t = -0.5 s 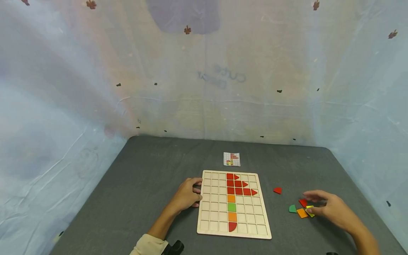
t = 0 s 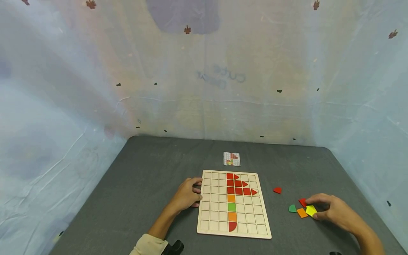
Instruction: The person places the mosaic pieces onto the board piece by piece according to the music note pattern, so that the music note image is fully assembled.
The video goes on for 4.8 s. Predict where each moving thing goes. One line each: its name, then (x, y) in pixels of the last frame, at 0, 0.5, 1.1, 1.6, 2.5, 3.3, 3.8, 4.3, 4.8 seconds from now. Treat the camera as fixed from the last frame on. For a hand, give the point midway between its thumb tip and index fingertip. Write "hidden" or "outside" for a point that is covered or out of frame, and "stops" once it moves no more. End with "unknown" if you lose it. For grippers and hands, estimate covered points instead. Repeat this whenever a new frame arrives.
yellow square tile: (311, 210) (311, 210) (310, 209) (309, 209) (291, 202) (264, 205) (248, 208) (236, 213) (228, 220)
right hand: (307, 210) (308, 211) (307, 210) (309, 211) (290, 204) (261, 207) (246, 211) (233, 216) (225, 225)

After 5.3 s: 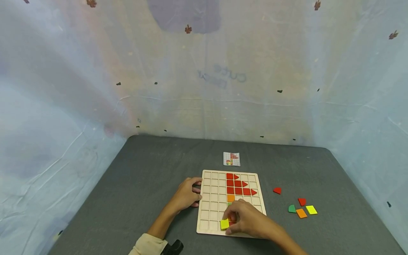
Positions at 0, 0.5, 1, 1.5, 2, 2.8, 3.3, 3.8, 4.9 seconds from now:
right hand: (223, 229) (223, 229) (223, 223) (237, 210) (256, 200) (285, 191) (300, 195) (309, 202) (309, 208)

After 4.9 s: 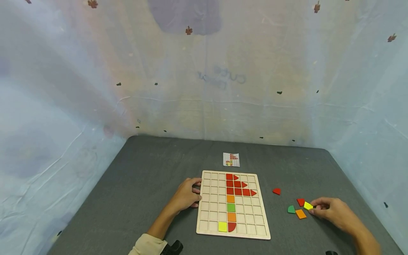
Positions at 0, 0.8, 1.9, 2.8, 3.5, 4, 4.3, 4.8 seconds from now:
yellow square tile: (309, 206) (288, 197) (256, 199) (238, 205) (226, 211) (223, 215) stops
right hand: (308, 209) (288, 201) (255, 203) (236, 209) (224, 215) (221, 219) (221, 220) (224, 217)

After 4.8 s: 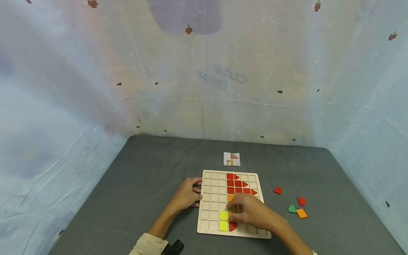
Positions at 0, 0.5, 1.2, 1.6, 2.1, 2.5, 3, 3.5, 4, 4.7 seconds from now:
orange square tile: (302, 213) (302, 213) (302, 213) (302, 213) (302, 213) (302, 213) (304, 214) (303, 214) (294, 208) (264, 201)
right hand: (225, 216) (241, 207) (259, 204) (272, 205) (289, 209) (297, 214) (301, 217) (300, 216) (291, 212) (260, 203)

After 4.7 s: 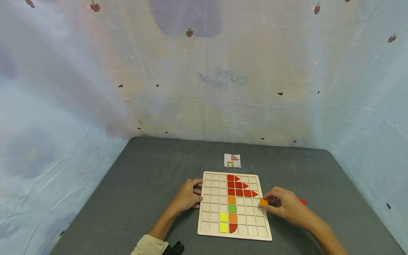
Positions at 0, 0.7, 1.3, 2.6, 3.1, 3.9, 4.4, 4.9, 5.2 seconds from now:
orange square tile: (264, 203) (238, 204) (226, 207) (215, 217) stops
right hand: (261, 205) (236, 206) (222, 210) (213, 219) (215, 216) (236, 205) (252, 200) (271, 201) (279, 204)

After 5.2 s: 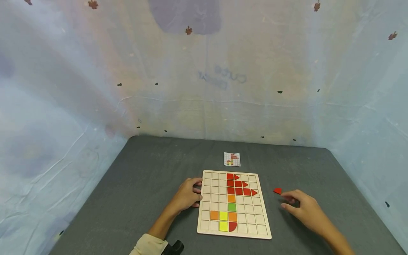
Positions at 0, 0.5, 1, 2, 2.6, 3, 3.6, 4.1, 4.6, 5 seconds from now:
green quarter-circle tile: (292, 209) (292, 209) (292, 208) (289, 208) (278, 203) (269, 201) (256, 200) (241, 205) (228, 210) (222, 214)
right hand: (279, 203) (287, 206) (287, 209) (287, 212) (275, 207) (266, 203) (253, 203) (238, 207) (225, 214) (219, 218)

